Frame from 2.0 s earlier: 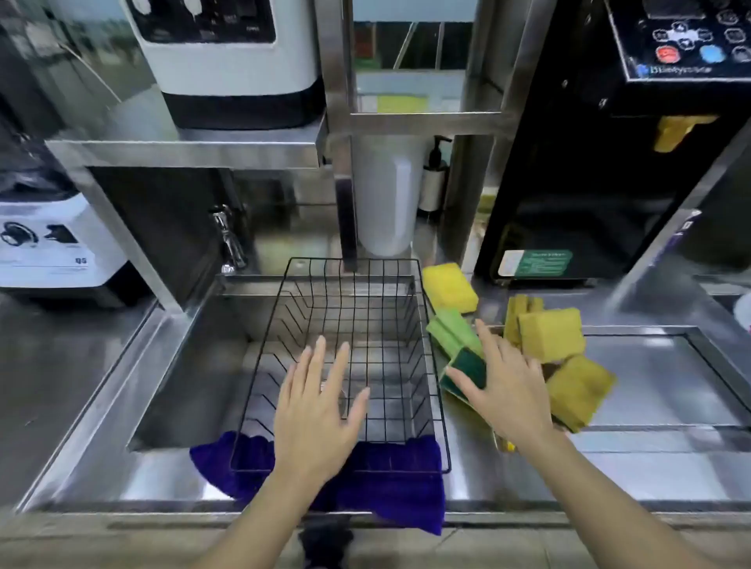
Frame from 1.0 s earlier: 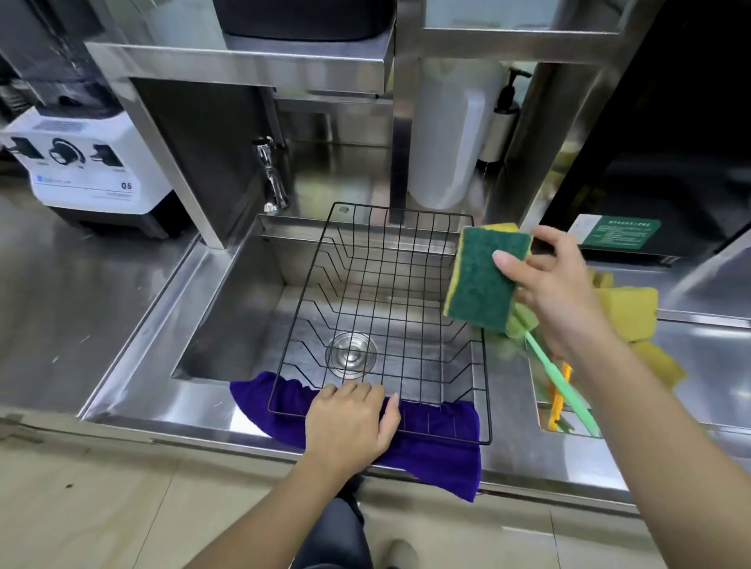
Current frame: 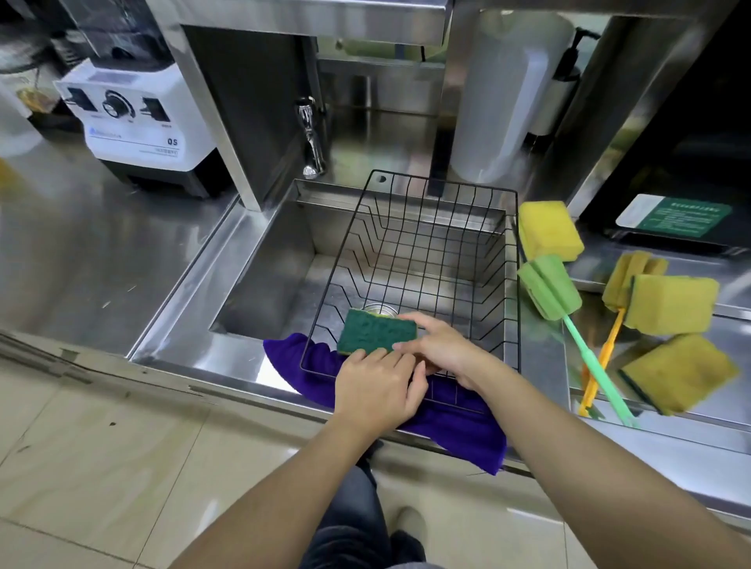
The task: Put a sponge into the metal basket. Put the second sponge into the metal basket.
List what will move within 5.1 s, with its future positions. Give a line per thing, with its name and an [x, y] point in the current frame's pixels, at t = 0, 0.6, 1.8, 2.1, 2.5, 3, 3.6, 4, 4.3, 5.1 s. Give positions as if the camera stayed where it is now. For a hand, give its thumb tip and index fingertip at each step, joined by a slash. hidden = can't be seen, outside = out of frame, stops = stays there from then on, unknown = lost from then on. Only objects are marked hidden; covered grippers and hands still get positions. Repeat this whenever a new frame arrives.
yellow sponge with green scouring pad: [671, 304] [671, 304] outside [719, 315] [717, 300] [636, 199] [412, 274] [386, 291] stops
left hand: [415, 357]/[401, 367] [414, 354]/[396, 372] [520, 407]/[479, 403] [519, 409]/[477, 403] [518, 411]/[478, 404] [499, 412]/[462, 387] [447, 396]/[412, 381] [455, 398]/[413, 384] stops
right hand: [394, 348]/[388, 322] [428, 318]/[432, 296] [717, 353]/outside [676, 329]/outside [691, 329]/[746, 310] [618, 225]/[663, 207] [418, 276]/[436, 249] [396, 288]/[411, 283] [399, 294]/[406, 291] [415, 287]/[424, 278]

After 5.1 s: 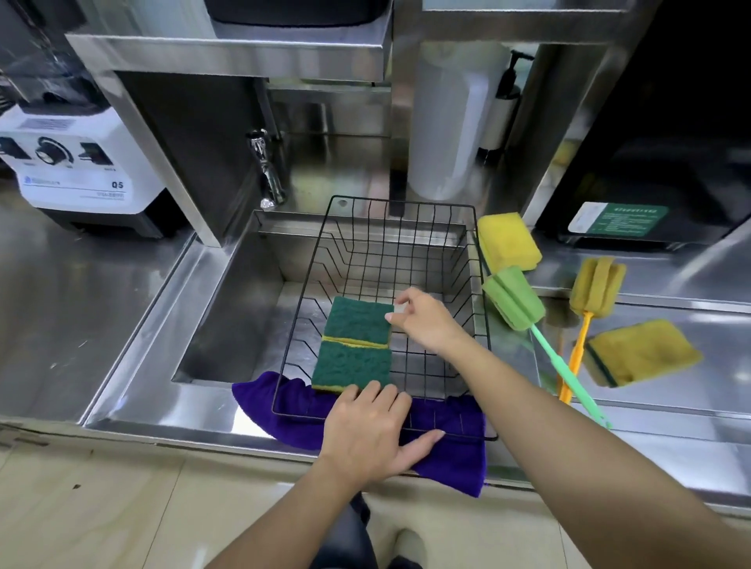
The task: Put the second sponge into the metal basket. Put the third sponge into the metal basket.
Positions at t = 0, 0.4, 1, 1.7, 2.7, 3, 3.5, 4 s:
yellow sponge with green scouring pad: [642, 352] [642, 352] [639, 349] [666, 298] [396, 254] [383, 269] [364, 283] [364, 283]
left hand: [438, 420]/[394, 411] [507, 429]/[460, 421] [506, 427]/[462, 421] [506, 428]/[461, 422] [432, 409]/[391, 407] [432, 408]/[391, 408] [431, 410]/[391, 412] [434, 408]/[399, 401]
right hand: [385, 311]/[394, 300] [506, 275]/[501, 273] [609, 336]/[683, 347] [663, 286]/[681, 301] [407, 252]/[429, 232] [403, 266]/[405, 252] [387, 287]/[389, 269] [392, 280]/[400, 277]

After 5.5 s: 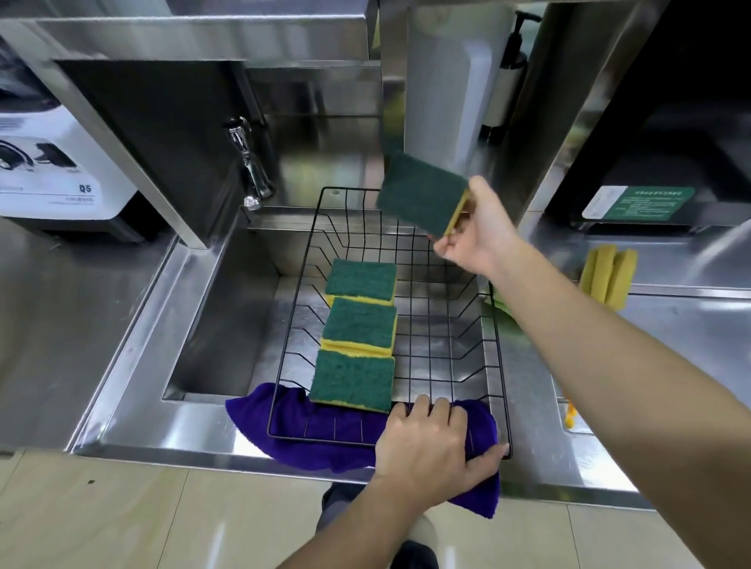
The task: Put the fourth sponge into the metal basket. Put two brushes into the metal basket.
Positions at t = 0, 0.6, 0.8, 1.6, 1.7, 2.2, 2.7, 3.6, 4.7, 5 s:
yellow sponge with dark green scouring pad: [424, 194] [403, 248] [401, 227] [379, 240] [377, 240] [363, 242] stops
green sponge brush with green handle: [500, 305] [500, 305] [500, 305] [500, 305] [500, 305] [500, 305] [500, 305] [564, 335] [422, 299] [419, 309]
right hand: [453, 184]/[445, 201] [414, 234]/[427, 240] [413, 227]/[428, 228] [397, 239]/[407, 233] [394, 240]/[404, 240] [374, 250]/[390, 253] [401, 242]/[404, 242] [545, 330]/[553, 315] [421, 293]/[428, 282] [419, 298]/[425, 289]

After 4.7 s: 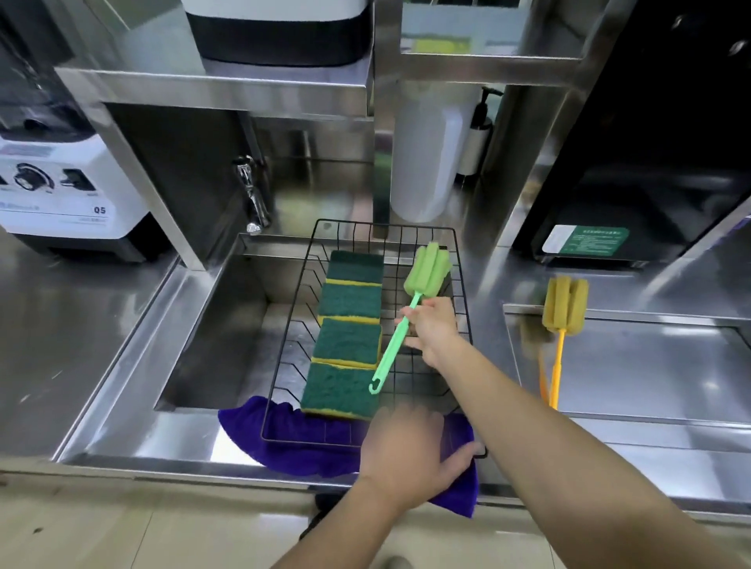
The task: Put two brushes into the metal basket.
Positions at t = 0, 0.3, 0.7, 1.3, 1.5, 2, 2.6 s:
green sponge brush with green handle: [407, 317] [404, 326] [389, 336] [394, 343] stops
yellow sponge brush with orange handle: [560, 344] [560, 344] [560, 344] [560, 344] [555, 352] [554, 325] [418, 319]
left hand: [473, 427]/[425, 436] [470, 437]/[424, 436] [466, 443]/[426, 443] [503, 451]/[456, 416] [507, 452]/[458, 418] [509, 454]/[459, 417] [487, 445]/[433, 439]
right hand: [406, 313]/[413, 303] [405, 317]/[410, 309] [386, 337]/[399, 340] [502, 286]/[506, 290] [553, 313]/[588, 308] [542, 337]/[547, 348] [402, 337]/[415, 328]

